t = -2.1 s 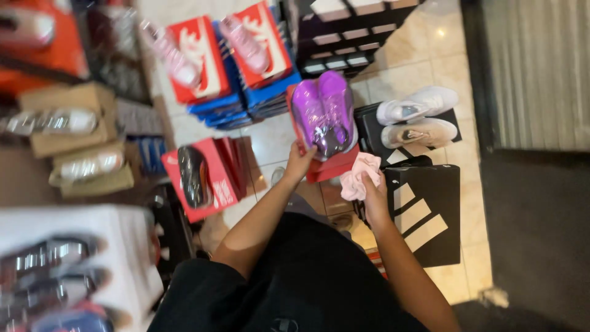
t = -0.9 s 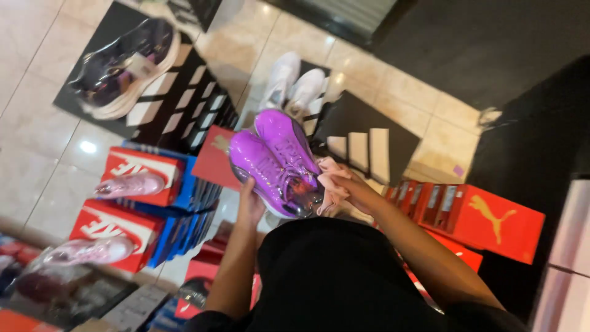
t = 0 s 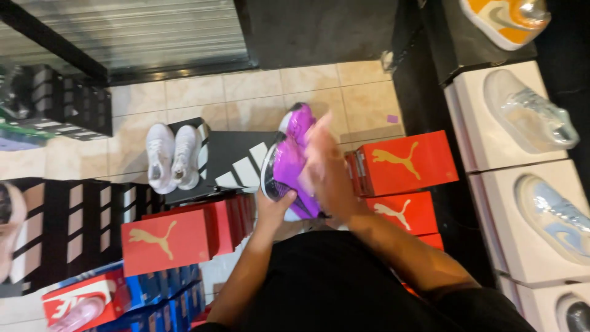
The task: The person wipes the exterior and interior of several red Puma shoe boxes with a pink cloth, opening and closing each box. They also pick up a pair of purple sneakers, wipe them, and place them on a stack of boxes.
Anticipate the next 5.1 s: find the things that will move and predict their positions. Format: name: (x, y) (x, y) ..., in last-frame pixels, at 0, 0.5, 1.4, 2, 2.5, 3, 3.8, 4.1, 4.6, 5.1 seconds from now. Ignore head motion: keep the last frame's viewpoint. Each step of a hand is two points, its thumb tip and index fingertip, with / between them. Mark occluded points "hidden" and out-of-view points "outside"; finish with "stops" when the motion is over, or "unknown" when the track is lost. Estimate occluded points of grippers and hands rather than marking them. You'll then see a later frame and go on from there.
pair of purple sneakers: (290, 161) (242, 154) (225, 210) (206, 207) (200, 200) (192, 198) (196, 200) (179, 211) (195, 226) (224, 213)
pink cloth: (319, 148) (231, 186) (254, 178) (233, 251) (146, 252) (95, 260) (190, 238) (181, 234) (245, 231) (281, 236)
left hand: (298, 194)/(280, 174) (246, 222)/(233, 182) (197, 246)/(206, 212) (163, 188)/(191, 172) (207, 198)/(236, 200) (211, 191)/(235, 188) (190, 185)/(208, 175) (176, 191)/(198, 173) (142, 212)/(164, 180) (172, 210)/(191, 182)
right hand: (317, 153)/(312, 130) (232, 211)/(232, 196) (249, 179)/(254, 161) (246, 234)/(245, 205) (147, 287)/(148, 240) (98, 301)/(79, 276) (191, 248)/(190, 226) (185, 251)/(186, 217) (232, 241)/(249, 210) (277, 232)/(289, 212)

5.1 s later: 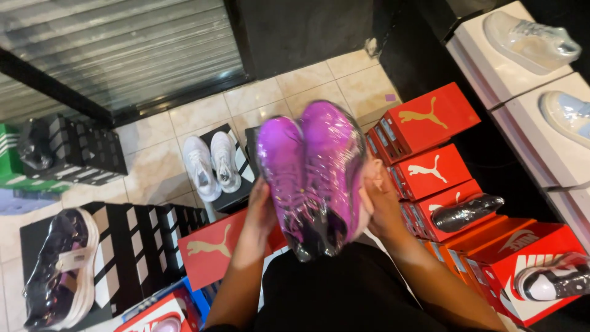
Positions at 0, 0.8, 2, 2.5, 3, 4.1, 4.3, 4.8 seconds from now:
pair of purple sneakers: (312, 177) (299, 178) (359, 132) (392, 120) (474, 78) (430, 60) (427, 74) (397, 129)
pink cloth: (369, 184) (328, 105) (397, 148) (462, 104) hidden (459, 113) (418, 133) (415, 163)
left hand: (267, 182)/(270, 161) (294, 200)/(265, 175) (347, 120)/(364, 125) (372, 115)/(377, 125) (426, 104)/(383, 75) (371, 73)/(360, 70) (382, 88)/(362, 81) (366, 82)/(371, 92)
right hand: (365, 181)/(368, 162) (334, 111)/(325, 103) (437, 155)/(436, 153) (476, 126)/(465, 103) (517, 130)/(488, 113) (468, 102)/(471, 97) (460, 126)/(424, 117) (433, 152)/(421, 146)

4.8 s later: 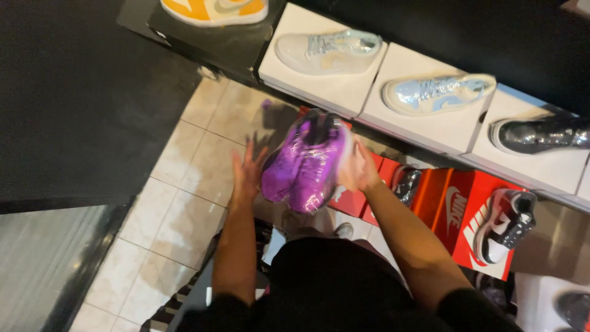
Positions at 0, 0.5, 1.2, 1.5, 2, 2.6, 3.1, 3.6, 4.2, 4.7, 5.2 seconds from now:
pair of purple sneakers: (307, 161) (309, 158) (311, 159) (253, 152) stops
pink cloth: (348, 171) (341, 177) (356, 195) (356, 220) (374, 241) (301, 309) (247, 321) (222, 299) (254, 327) outside (218, 267)
left hand: (241, 162)/(254, 150) (297, 166)/(286, 146) (296, 168)/(285, 150) (313, 215)/(304, 201) (324, 273)/(317, 263) (281, 331)/(272, 322) outside outside outside outside outside
right hand: (355, 149)/(340, 146) (330, 163)/(336, 153) (347, 192)/(353, 180) (354, 218)/(354, 203) (368, 240)/(362, 223) (293, 314)/(285, 295) (239, 323)/(234, 310) (218, 308)/(212, 300) outside/(233, 315) outside (200, 275)/(205, 261)

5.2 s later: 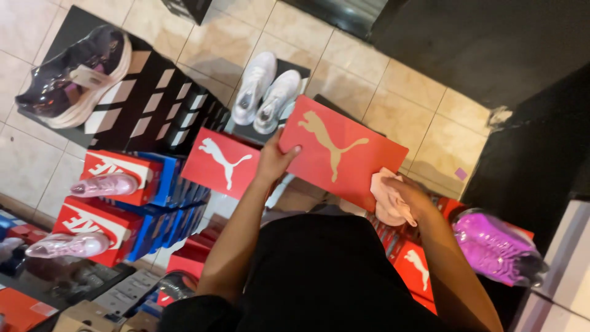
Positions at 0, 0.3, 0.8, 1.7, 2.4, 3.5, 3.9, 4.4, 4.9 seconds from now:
pink cloth: (390, 197) (409, 190) (337, 129) (401, 141) (383, 128) (408, 153) (394, 199) (309, 160) (342, 194)
red Puma box with gold logo: (341, 152) (354, 144) (368, 153) (357, 150) (358, 149) (359, 144) (361, 145) (364, 142) (360, 148)
left hand: (303, 149)/(283, 129) (320, 136)/(303, 123) (312, 123)/(308, 125) (321, 128)/(305, 127) (311, 122)/(308, 122) (319, 116)/(314, 113) (318, 116)/(314, 111) (319, 115)/(316, 109) (339, 206)/(353, 188)
right hand: (386, 181)/(388, 181) (401, 176)/(409, 157) (318, 162)/(316, 137) (388, 144)/(394, 134) (361, 135)/(368, 114) (399, 149)/(420, 140) (403, 182)/(405, 180) (316, 139)/(320, 149) (347, 182)/(329, 172)

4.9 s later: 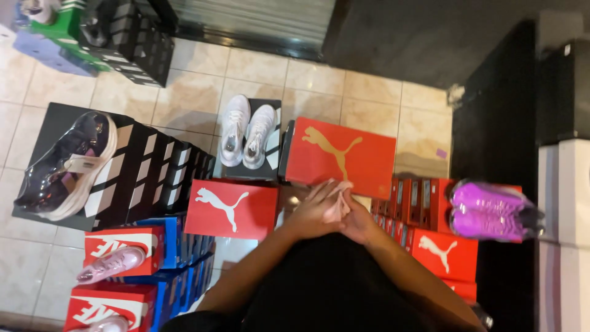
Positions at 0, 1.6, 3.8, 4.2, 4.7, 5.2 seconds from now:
pink cloth: (337, 202) (290, 147) (376, 108) (333, 94) (275, 145) (313, 162)
red Puma box with gold logo: (341, 157) (335, 155) (330, 137) (337, 144) (342, 167) (353, 164)
left hand: (338, 213)/(345, 194) (318, 149)/(311, 134) (379, 118)/(388, 105) (334, 107)/(345, 98) (281, 130)/(277, 142) (340, 147)/(326, 146)
right hand: (338, 190)/(320, 186) (356, 169)/(387, 144) (385, 135)/(394, 114) (388, 141)/(398, 125) (402, 159)/(405, 157) (389, 168)/(400, 162)

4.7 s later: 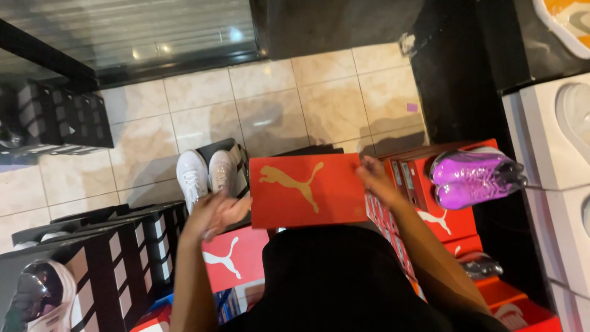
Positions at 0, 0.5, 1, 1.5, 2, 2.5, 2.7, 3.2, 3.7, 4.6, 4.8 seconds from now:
pink cloth: (224, 212) (265, 234) (368, 281) (425, 266) (405, 261) (356, 263) (311, 259) (272, 244) (294, 277) (351, 194) (352, 190)
red Puma box with gold logo: (307, 190) (318, 197) (458, 268) (469, 241) (456, 226) (448, 222) stops
red Puma box with white logo: (232, 258) (232, 258) (232, 258) (232, 258) (232, 258) (232, 258) (232, 258) (186, 286) outside (331, 226) (320, 216)
left hand: (224, 195)/(226, 205) (286, 212)/(276, 202) (395, 262)/(381, 245) (439, 248)/(428, 241) (412, 242)/(396, 236) (347, 248)/(346, 248) (278, 251)/(268, 249) (216, 248)/(193, 256) (225, 291)/(205, 293) (266, 197)/(242, 195) (261, 196)/(243, 194)
right hand: (361, 171)/(364, 163) (351, 190)/(361, 172) (499, 269)/(499, 258) (493, 234)/(495, 227) (466, 227)/(474, 215) (354, 270)/(352, 249) (317, 261)/(311, 248) (270, 243)/(276, 231) (293, 274)/(293, 259) (352, 190)/(357, 164) (346, 211)/(335, 192)

